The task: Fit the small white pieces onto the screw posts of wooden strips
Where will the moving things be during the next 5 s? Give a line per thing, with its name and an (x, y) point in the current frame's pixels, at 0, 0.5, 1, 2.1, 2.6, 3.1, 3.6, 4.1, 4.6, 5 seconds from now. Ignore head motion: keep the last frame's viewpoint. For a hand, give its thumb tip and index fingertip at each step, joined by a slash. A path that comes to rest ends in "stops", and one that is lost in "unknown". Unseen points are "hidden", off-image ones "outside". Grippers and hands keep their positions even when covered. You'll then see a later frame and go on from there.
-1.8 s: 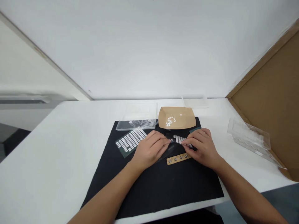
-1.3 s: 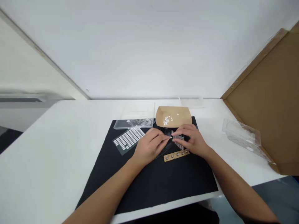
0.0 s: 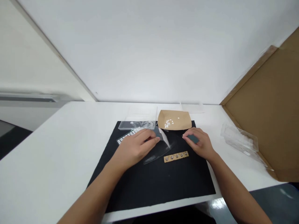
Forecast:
small clear sheet of white dots: (162, 135) (148, 143) stops
small white piece: (183, 138) (186, 142) (188, 140) (186, 152) stops
left hand: (155, 139)/(156, 141) (142, 155)/(135, 159) (182, 162)/(182, 153) (180, 163)/(178, 155) (172, 144)/(173, 143) (182, 156)/(179, 145) (183, 156)/(182, 149) (183, 153)/(184, 151) (182, 153)/(183, 153) (182, 153)/(183, 154)
right hand: (185, 136)/(185, 137) (188, 141)/(187, 143) (189, 141)/(189, 142) (190, 153)/(188, 153) (189, 152)/(188, 153) stops

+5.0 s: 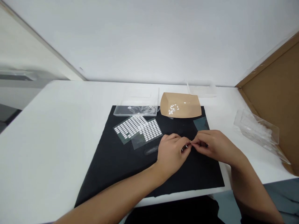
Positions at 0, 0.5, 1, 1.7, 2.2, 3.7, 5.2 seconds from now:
left hand: (188, 144)/(189, 146) (188, 144)/(189, 146) (188, 144)/(189, 146) (188, 145)/(188, 147) (187, 145)/(188, 146) (186, 146)/(188, 146) (150, 142)/(153, 124)
right hand: (195, 144)/(195, 146) (195, 146)/(195, 147) (196, 144)/(195, 145) (195, 145)/(195, 146) (193, 145)/(197, 149) (192, 144)/(195, 147) (194, 137)/(193, 136)

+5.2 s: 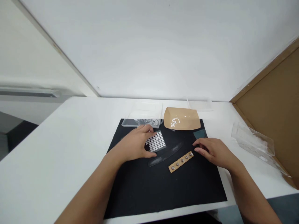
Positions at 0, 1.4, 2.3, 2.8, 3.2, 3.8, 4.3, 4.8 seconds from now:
small clear sheet of white dots: (154, 142) (167, 136) (175, 131) (174, 132) (175, 132) (174, 135) stops
left hand: (154, 153)/(157, 136) (161, 140)/(171, 135) (163, 131)/(162, 125) (164, 134)/(157, 121) (164, 136)/(164, 129) (165, 138)/(167, 134) stops
right hand: (195, 148)/(194, 147) (170, 144)/(173, 138) (183, 132)/(183, 134) (184, 132)/(184, 133) (184, 133)/(185, 135) (183, 135)/(184, 136) stops

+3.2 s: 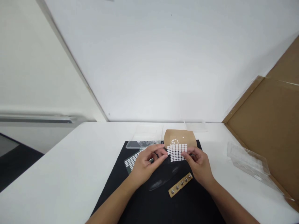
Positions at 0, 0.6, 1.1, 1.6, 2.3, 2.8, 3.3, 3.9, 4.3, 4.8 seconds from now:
left hand: (165, 156)/(166, 150) (166, 158)/(168, 154) (166, 158)/(168, 155) (165, 157)/(167, 156) (165, 157)/(168, 157) (166, 157)/(168, 156) (166, 156)/(168, 152) (169, 157)/(170, 155) stops
right hand: (182, 153)/(183, 154) (182, 155)/(183, 156) (182, 154)/(182, 157) (182, 155)/(182, 157) (181, 156)/(182, 159) (181, 156)/(182, 156) (185, 153)/(187, 146) (177, 157)/(174, 154) (177, 156)/(173, 155) (175, 159)/(173, 157)

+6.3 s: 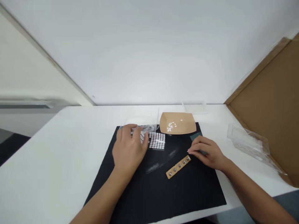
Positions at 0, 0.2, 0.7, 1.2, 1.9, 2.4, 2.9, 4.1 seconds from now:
small white piece: (188, 152) (189, 158) (185, 158) stops
left hand: (147, 131)/(142, 128) (177, 155)/(173, 148) (185, 164)/(184, 159) (183, 160)/(184, 159) (183, 162)/(183, 162) stops
right hand: (192, 152)/(189, 153) (193, 156)/(190, 157) (190, 159)/(186, 160) (189, 161)/(185, 160) (188, 160)/(186, 160) (189, 160)/(186, 160) (189, 160)/(186, 160) (190, 163)/(187, 162)

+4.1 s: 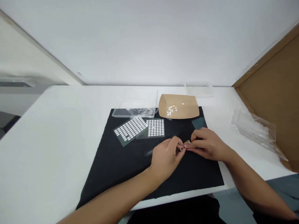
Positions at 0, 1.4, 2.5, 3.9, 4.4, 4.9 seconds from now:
left hand: (182, 147)/(181, 147) (179, 148)/(181, 147) (140, 140)/(137, 122) unknown
right hand: (190, 148)/(187, 148) (185, 146)/(189, 147) (192, 140)/(193, 144) stops

